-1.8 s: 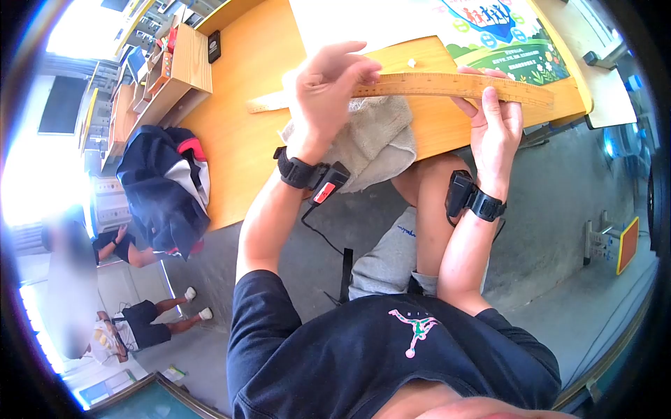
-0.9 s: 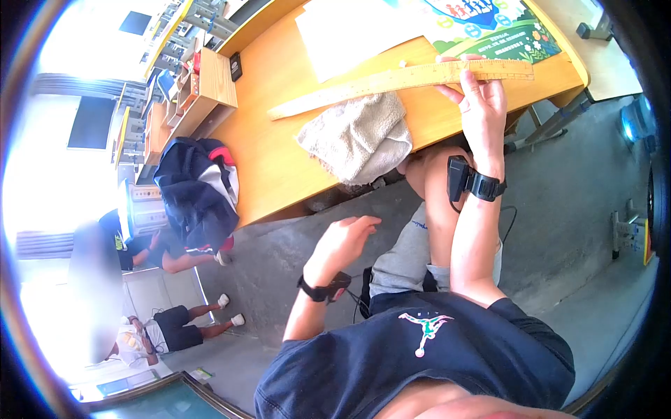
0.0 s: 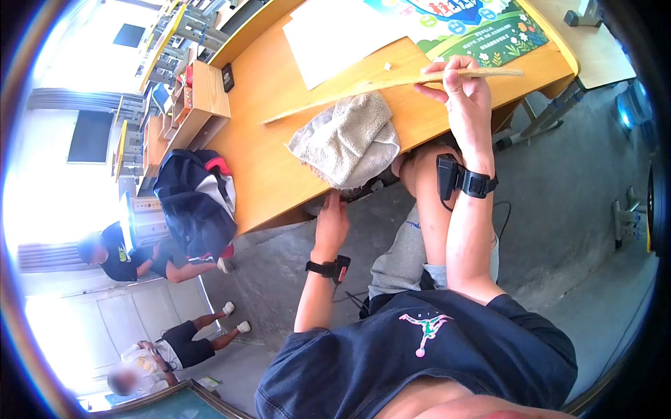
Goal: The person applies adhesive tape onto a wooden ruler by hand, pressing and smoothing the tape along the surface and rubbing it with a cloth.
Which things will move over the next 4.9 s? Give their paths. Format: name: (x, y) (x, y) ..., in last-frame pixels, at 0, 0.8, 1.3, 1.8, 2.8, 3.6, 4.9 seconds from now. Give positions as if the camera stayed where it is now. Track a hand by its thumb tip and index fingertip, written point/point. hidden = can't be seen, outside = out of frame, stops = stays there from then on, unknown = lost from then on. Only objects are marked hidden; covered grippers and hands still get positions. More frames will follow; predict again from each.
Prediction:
long wooden ruler: (386, 84) (394, 75) (365, 67) (354, 66) (372, 73) (368, 82) (370, 84)
left hand: (341, 203)/(342, 194) (394, 89)/(396, 61) (368, 80)/(374, 68) (357, 81)/(366, 70) (367, 85)/(385, 76) (362, 89)/(375, 93) (370, 91)/(382, 92)
right hand: (450, 70)/(441, 66) (467, 61)/(442, 59) (448, 69)/(433, 54) (451, 87)/(433, 64) (437, 99)/(429, 74) (419, 108)/(414, 82) (424, 114)/(427, 77)

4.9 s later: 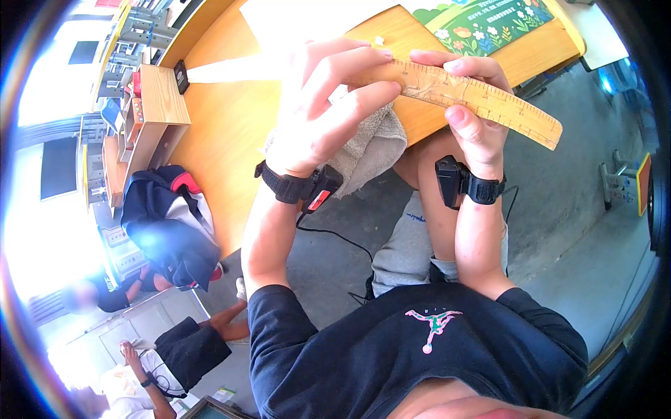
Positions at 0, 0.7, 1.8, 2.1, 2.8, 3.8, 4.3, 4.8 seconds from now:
left hand: (368, 82)/(389, 85) (371, 94)/(409, 83) (395, 128)/(427, 92) (397, 127)/(423, 87) (391, 106)/(420, 89) (390, 114)/(416, 87) (401, 106)/(413, 81) (400, 102)/(403, 90)
right hand: (451, 118)/(452, 65) (431, 106)/(433, 56) (427, 118)/(428, 62) (427, 119)/(428, 60) (424, 123)/(423, 68) (414, 103)/(412, 64) (418, 97)/(412, 65) (407, 114)/(408, 68)

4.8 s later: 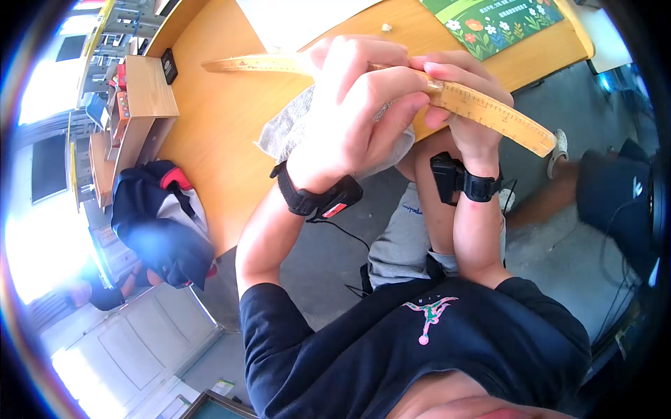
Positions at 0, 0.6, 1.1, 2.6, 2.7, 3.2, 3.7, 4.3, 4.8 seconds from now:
long wooden ruler: (375, 69) (373, 75) (363, 82) (378, 102) (379, 103) (383, 106) (384, 101) (381, 90) (401, 75)
left hand: (415, 100)/(423, 89) (409, 97)/(421, 90) (400, 142)/(408, 126) (418, 120)/(427, 110) (418, 120)/(427, 110) (419, 122)/(431, 116) (420, 115)/(407, 114) (390, 103)/(393, 102) (396, 101)/(391, 88)
right hand: (422, 113)/(426, 64) (412, 115)/(421, 69) (418, 132)/(410, 112) (429, 130)/(439, 95) (441, 133)/(452, 103) (435, 125)/(447, 104) (433, 119)/(439, 109) (427, 131)/(422, 111) (423, 137)/(430, 112)

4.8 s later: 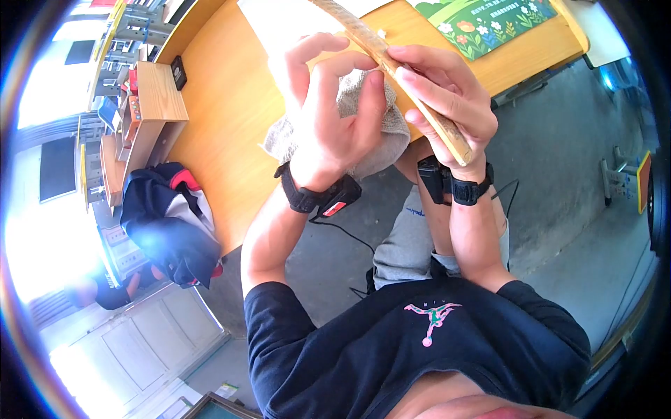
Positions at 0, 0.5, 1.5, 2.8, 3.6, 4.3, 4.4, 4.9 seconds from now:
long wooden ruler: (367, 42) (362, 44) (348, 36) (329, 38) (336, 37) (335, 48) stops
left hand: (370, 74)/(361, 59) (365, 74)/(363, 70) (358, 71)/(349, 63) (354, 59)/(351, 59) (369, 55)/(376, 32) (367, 55)/(369, 48) (370, 54)/(370, 48) (375, 58)/(372, 52)
right hand: (401, 107)/(400, 73) (397, 111)/(387, 84) (383, 118)/(383, 80) (427, 77)/(399, 46) (432, 57)/(405, 37) (436, 58)/(405, 40) (436, 58)/(405, 41) (451, 53)/(429, 36)

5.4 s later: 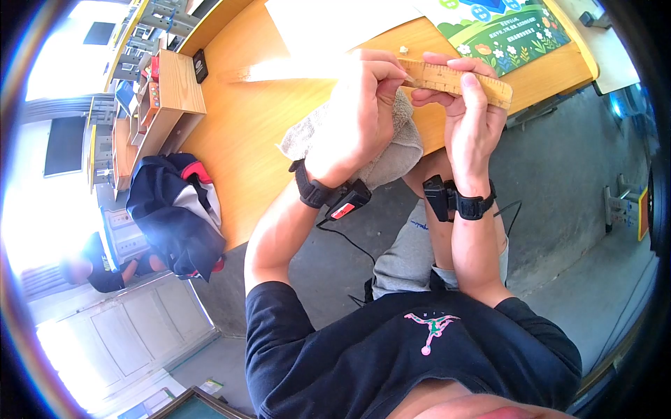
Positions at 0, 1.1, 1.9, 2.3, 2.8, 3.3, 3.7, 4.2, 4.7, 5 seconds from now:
long wooden ruler: (369, 68) (377, 66) (386, 74) (388, 74) (383, 75) (383, 83) (382, 86) (378, 90) (374, 94) (374, 98)
strip of clear adhesive tape: (411, 75) hidden (421, 92) (418, 92) (408, 85) (408, 85) (407, 88) (421, 102) (434, 111) (437, 121)
left hand: (394, 75)/(395, 71) (407, 86)/(405, 73) (406, 87)/(416, 75) (397, 82)/(406, 80) (388, 74)/(392, 77) (389, 74)/(389, 77) (384, 77)/(386, 78) (403, 99)/(406, 96) (415, 120)/(423, 115) (415, 130)/(429, 129)
right hand: (471, 76)/(454, 62) (500, 75)/(481, 67) (505, 99)/(493, 78) (495, 90)/(492, 78) (486, 79)/(478, 70) (483, 78)/(478, 71) (485, 75)/(479, 64) (493, 71)/(480, 61) (500, 72)/(484, 61) (506, 75)/(486, 64)

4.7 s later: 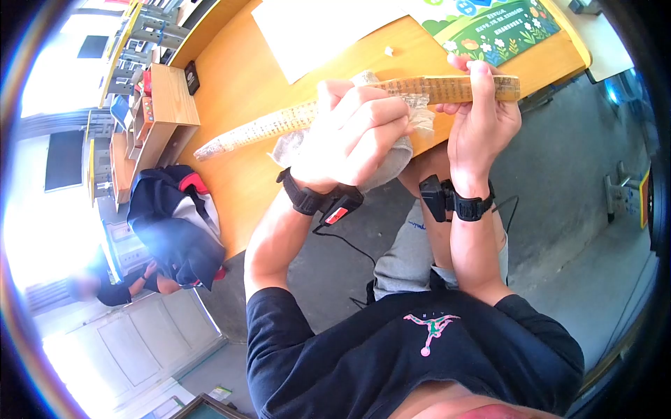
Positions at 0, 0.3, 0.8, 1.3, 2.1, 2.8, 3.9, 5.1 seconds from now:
long wooden ruler: (359, 98) (358, 103) (356, 108) (331, 106) (339, 101) (339, 104) (369, 92) (350, 106)
strip of clear adhesive tape: (418, 112) (422, 122) (429, 129) (411, 110) (390, 109) (391, 125) (427, 119) (435, 134)
left hand: (400, 122)/(406, 118) (401, 132)/(412, 131) (407, 146)/(417, 147) (389, 110)/(389, 94) (370, 93)/(365, 108) (392, 109)/(368, 123) (410, 106)/(394, 119) (422, 140)/(403, 145)
right hand: (486, 67)/(469, 57) (492, 69)/(471, 59) (497, 70)/(475, 62) (494, 64)/(473, 66) (408, 96)/(423, 69) (442, 95)/(432, 66) (454, 67)/(440, 46) (463, 69)/(448, 50)

